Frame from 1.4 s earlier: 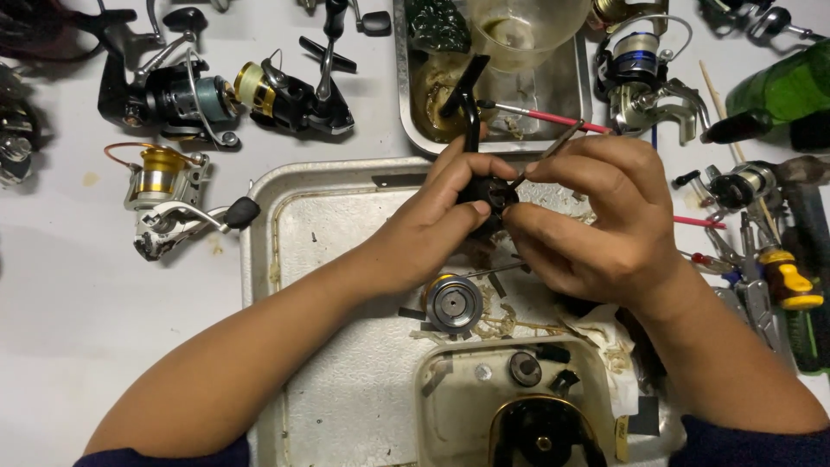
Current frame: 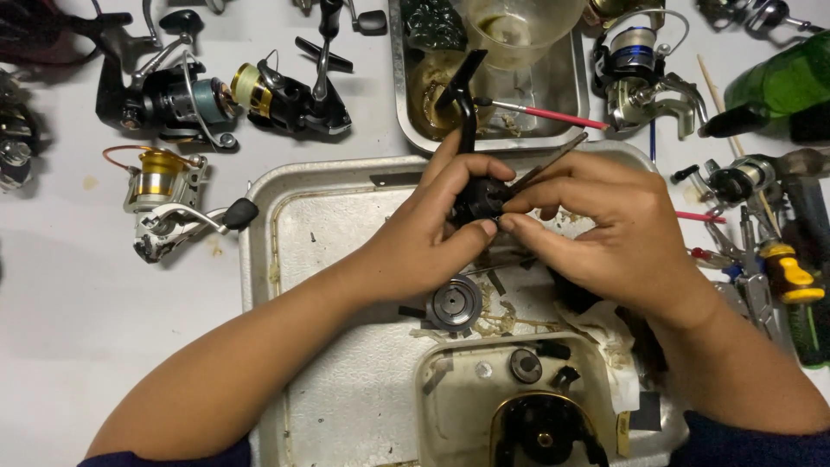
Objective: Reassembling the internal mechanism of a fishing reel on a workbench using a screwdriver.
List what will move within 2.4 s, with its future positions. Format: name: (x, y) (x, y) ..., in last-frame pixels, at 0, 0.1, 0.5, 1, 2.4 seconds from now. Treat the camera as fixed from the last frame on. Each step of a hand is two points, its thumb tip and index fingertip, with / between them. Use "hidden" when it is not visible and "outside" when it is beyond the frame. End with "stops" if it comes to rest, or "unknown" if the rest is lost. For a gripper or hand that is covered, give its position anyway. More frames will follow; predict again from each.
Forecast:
thin metal tweezers: (549, 161) (547, 165) (528, 160) (539, 168) (556, 165)
left hand: (488, 228)/(509, 180) (492, 232)/(513, 182) (476, 223)/(502, 183) (480, 228)/(506, 178) (503, 222)/(501, 143)
right hand: (503, 216)/(508, 205) (500, 221)/(503, 207) (507, 219)/(493, 198) (504, 217)/(501, 201) (514, 202)/(512, 193)

